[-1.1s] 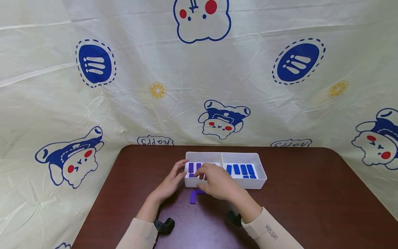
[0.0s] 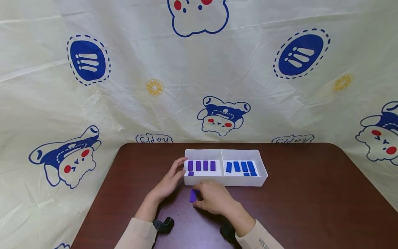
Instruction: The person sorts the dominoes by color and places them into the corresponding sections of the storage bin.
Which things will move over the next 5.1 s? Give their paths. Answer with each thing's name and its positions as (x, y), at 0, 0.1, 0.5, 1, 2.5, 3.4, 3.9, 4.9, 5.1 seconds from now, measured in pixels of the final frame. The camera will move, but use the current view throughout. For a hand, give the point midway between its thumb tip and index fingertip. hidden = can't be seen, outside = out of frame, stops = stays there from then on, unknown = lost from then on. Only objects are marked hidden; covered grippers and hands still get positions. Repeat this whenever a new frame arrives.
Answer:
purple domino: (193, 196) (193, 195) (193, 198) (192, 198) (200, 173) stops
right hand: (200, 196) (200, 196) (200, 195) (199, 197) (207, 174) stops

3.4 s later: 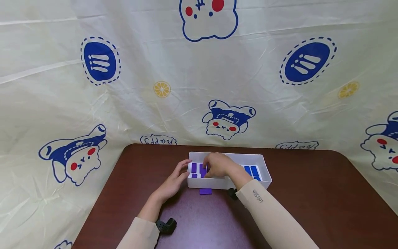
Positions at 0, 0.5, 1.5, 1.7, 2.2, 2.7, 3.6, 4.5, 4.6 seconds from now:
right hand: (211, 173) (211, 174) (210, 175) (210, 175) (211, 175) (211, 173) (214, 171) (209, 193) (209, 195)

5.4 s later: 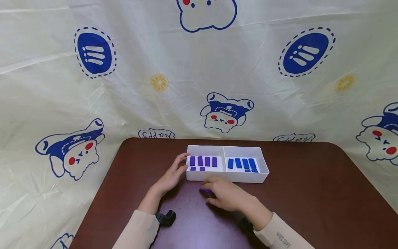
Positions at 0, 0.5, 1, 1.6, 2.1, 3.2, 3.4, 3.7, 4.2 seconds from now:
purple domino: (206, 191) (207, 192) (207, 194) (205, 195) (205, 194) (206, 180) (207, 177) (208, 170) (209, 164)
right hand: (209, 193) (209, 189) (210, 191) (210, 193) (209, 193) (211, 180) (211, 176) (212, 170) (213, 162)

